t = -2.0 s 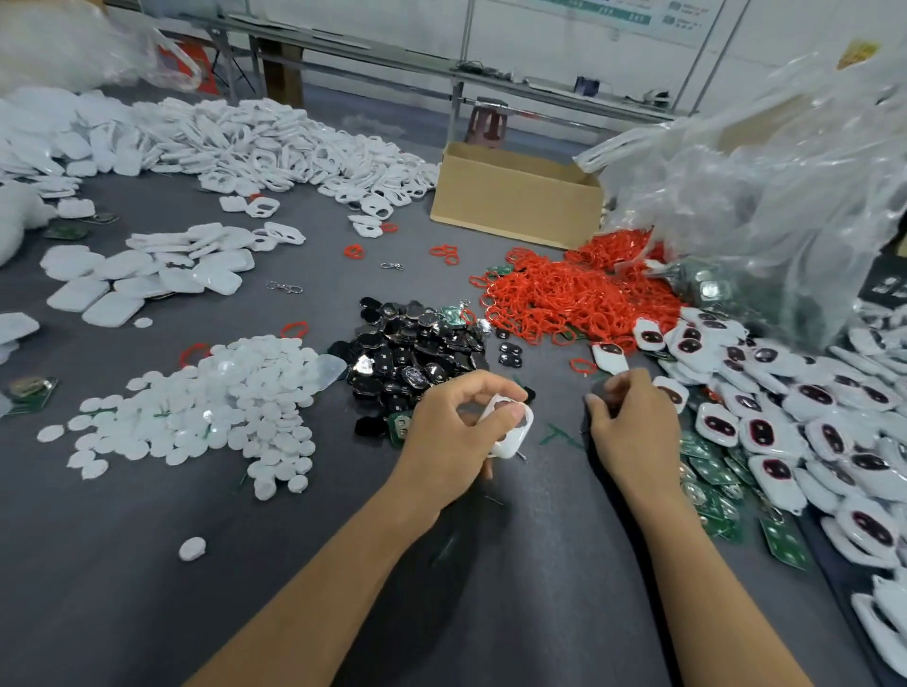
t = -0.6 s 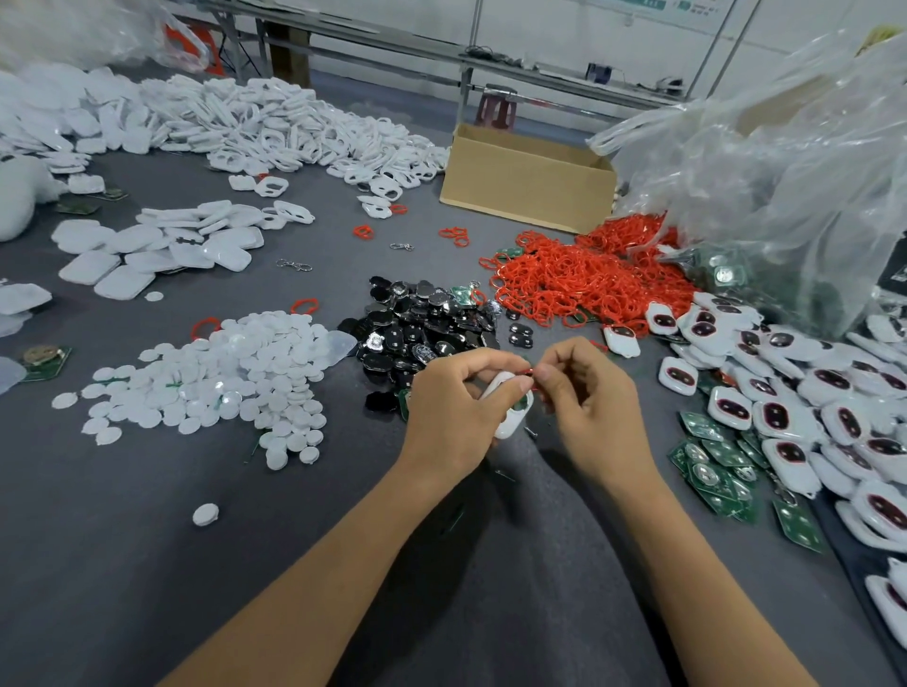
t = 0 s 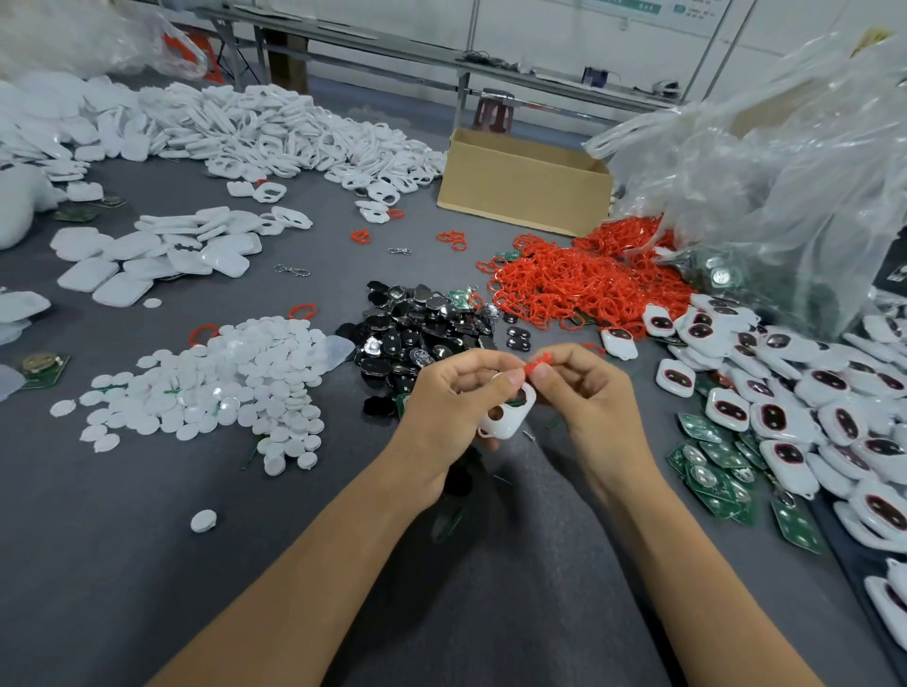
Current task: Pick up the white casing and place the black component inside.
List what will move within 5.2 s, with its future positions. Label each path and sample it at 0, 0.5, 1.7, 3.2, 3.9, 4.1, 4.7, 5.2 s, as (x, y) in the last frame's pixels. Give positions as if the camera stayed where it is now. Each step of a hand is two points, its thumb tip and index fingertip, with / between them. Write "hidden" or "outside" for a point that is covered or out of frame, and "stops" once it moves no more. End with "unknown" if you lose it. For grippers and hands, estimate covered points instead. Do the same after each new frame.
white front casing: (507, 411) (491, 396) (513, 393) (511, 386) (499, 386) (438, 354) (472, 372) (486, 379)
red oval ring: (539, 364) (516, 366) (516, 377) (516, 375) (504, 373) (440, 340) (474, 360) (490, 366)
black oval component: (534, 378) (534, 378) (534, 378) (534, 378) (534, 378) (534, 378) (552, 374) (530, 361)
left hand: (521, 373)/(528, 371) (509, 368)/(516, 371) (521, 398)/(533, 365) (508, 372)/(534, 360) (490, 366)/(517, 359) (425, 339)/(452, 329) (458, 349)/(485, 343) (481, 359)/(498, 344)
right hand: (525, 371)/(528, 366) (522, 369)/(527, 353) (532, 369)/(527, 365) (517, 379)/(526, 347) (519, 366)/(507, 353) (568, 365)/(549, 342) (542, 380)/(538, 358) (531, 372)/(528, 346)

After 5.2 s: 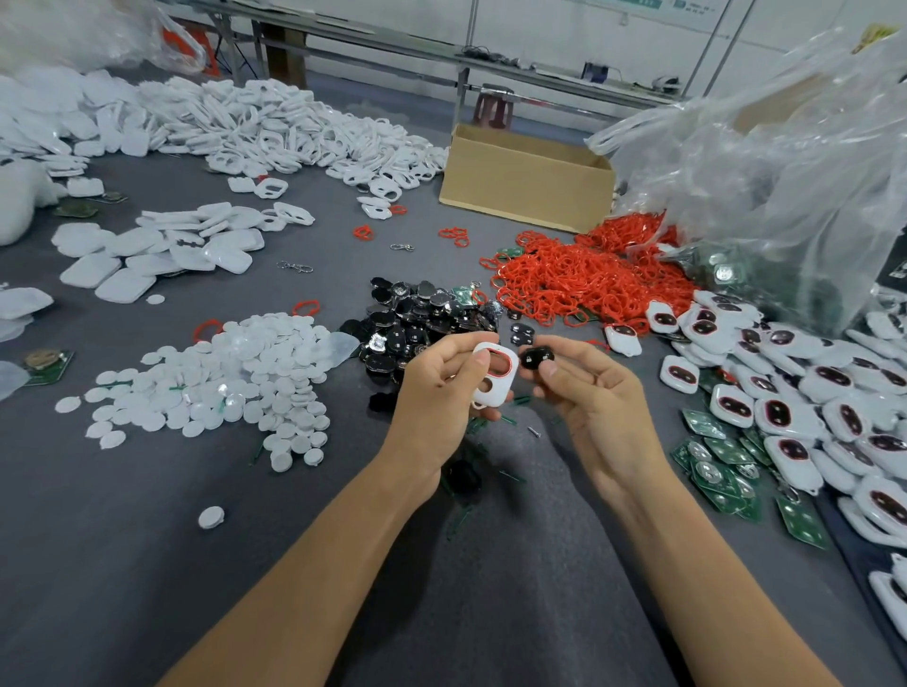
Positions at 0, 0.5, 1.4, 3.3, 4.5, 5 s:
white front casing: (492, 375) (511, 382) (506, 395) (515, 395) (490, 377) (493, 379)
red oval ring: (496, 363) (516, 371) hidden hidden hidden hidden
black oval component: (536, 357) (516, 371) (511, 381) (498, 391) (478, 375) (481, 376)
left hand: (487, 355)/(504, 341) (509, 365)/(518, 348) (506, 383)/(501, 356) (489, 399)/(497, 382) (480, 380)/(493, 363) (481, 381)/(492, 363)
right hand: (537, 368)/(534, 343) (521, 381)/(513, 362) (512, 393)/(509, 379) (323, 395)/(311, 388) (578, 420)/(566, 412) (577, 418)/(581, 419)

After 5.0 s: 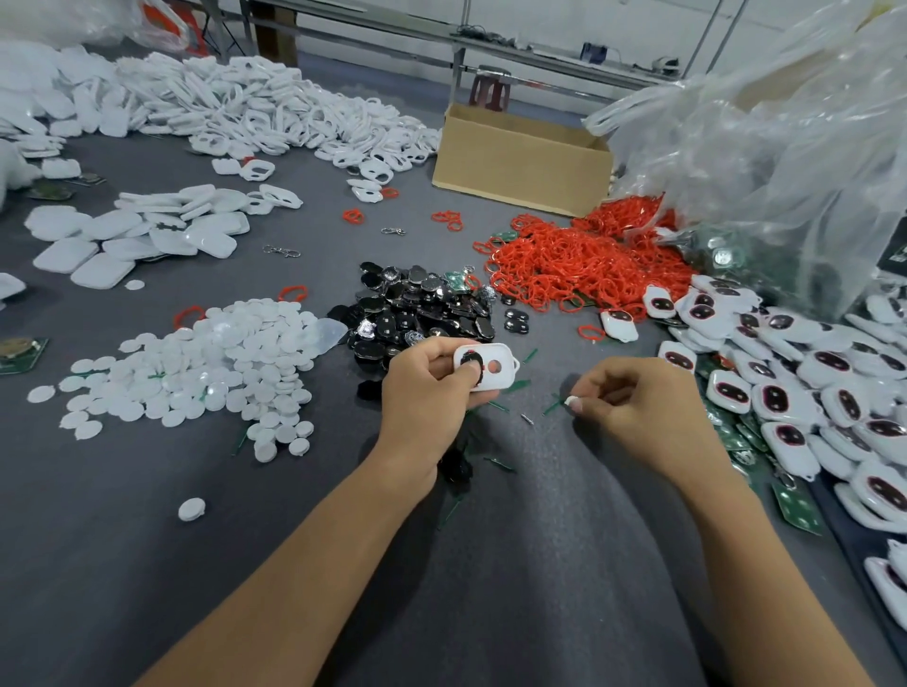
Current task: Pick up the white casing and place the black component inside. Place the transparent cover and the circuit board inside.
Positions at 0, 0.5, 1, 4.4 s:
white front casing: (485, 365) (509, 383) (514, 391) (488, 366)
black oval component: (472, 363) (498, 378) (502, 384) (477, 364)
small white round button: (572, 404) (522, 385) (522, 390) (497, 366)
left hand: (473, 368)/(484, 349) (499, 379)/(512, 365) (502, 383)/(516, 372) (505, 381)/(490, 339)
right hand: (572, 405)/(576, 406) (519, 388)/(522, 380) (522, 391)/(529, 393) (473, 283)/(476, 298)

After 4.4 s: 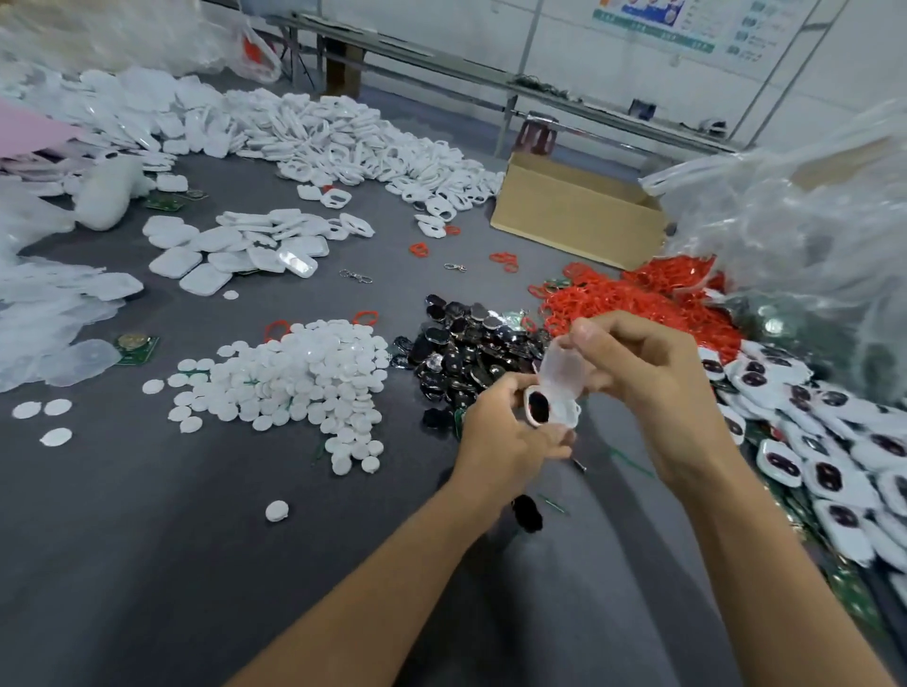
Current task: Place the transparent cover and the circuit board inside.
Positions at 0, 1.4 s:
transparent cover: (564, 368) (560, 404)
right hand: (561, 336)/(558, 349) (551, 388)/(557, 369)

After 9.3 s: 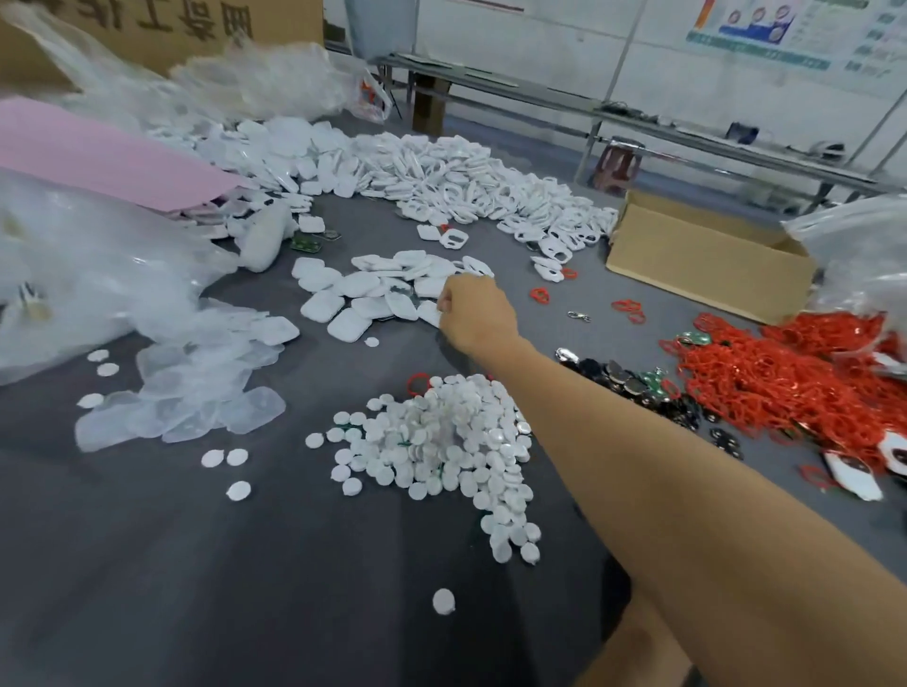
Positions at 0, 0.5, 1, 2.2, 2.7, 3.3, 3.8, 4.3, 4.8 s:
white front casing: hidden hidden (733, 510) (723, 503) (725, 505) (734, 522) (739, 523) (738, 527) (735, 535)
white back cover: (431, 313) (459, 313) (726, 406) (816, 487) (797, 495) (740, 506) (743, 509) (742, 515) (736, 523)
right hand: (457, 310)/(449, 309) (477, 296)/(474, 297) (746, 416)/(753, 384) (834, 494)/(827, 477) (817, 501)/(810, 483) (766, 505)/(761, 489) (740, 515)/(749, 483) (729, 531)/(738, 482) (742, 515)/(759, 491)

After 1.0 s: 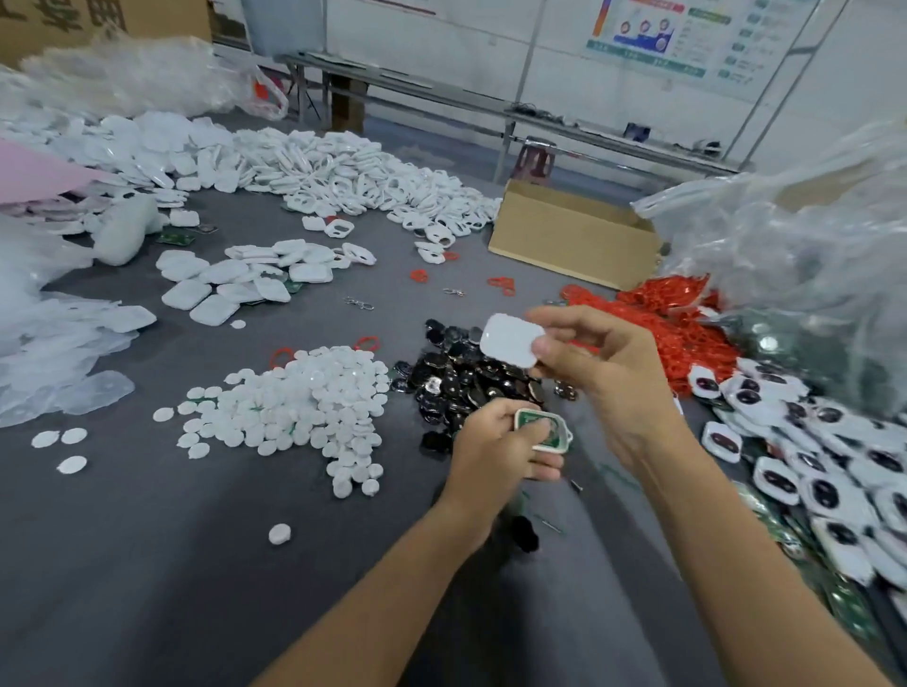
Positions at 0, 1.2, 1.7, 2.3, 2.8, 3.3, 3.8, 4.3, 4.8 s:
white front casing: (543, 431) (542, 429) (542, 429) (547, 441) (549, 442) (547, 444) (545, 451) (564, 457) (565, 450)
white back cover: (512, 340) (609, 406) (593, 414) (551, 428) (552, 430) (550, 434) (546, 442) (564, 448) (566, 438)
left hand: (547, 428)/(555, 423) (547, 444)/(549, 415) (549, 438)/(551, 416) (530, 408)/(557, 419) (527, 415)/(557, 421) (533, 408)/(556, 423) (534, 413)/(553, 419) (554, 425)/(575, 429) (558, 425)/(578, 418)
right hand: (529, 347)/(526, 319) (622, 410)/(615, 396) (607, 416)/(600, 401) (571, 425)/(562, 411) (550, 435)/(553, 407) (540, 448)/(543, 407) (549, 434)/(554, 411) (575, 446)/(561, 429) (579, 422)/(570, 418)

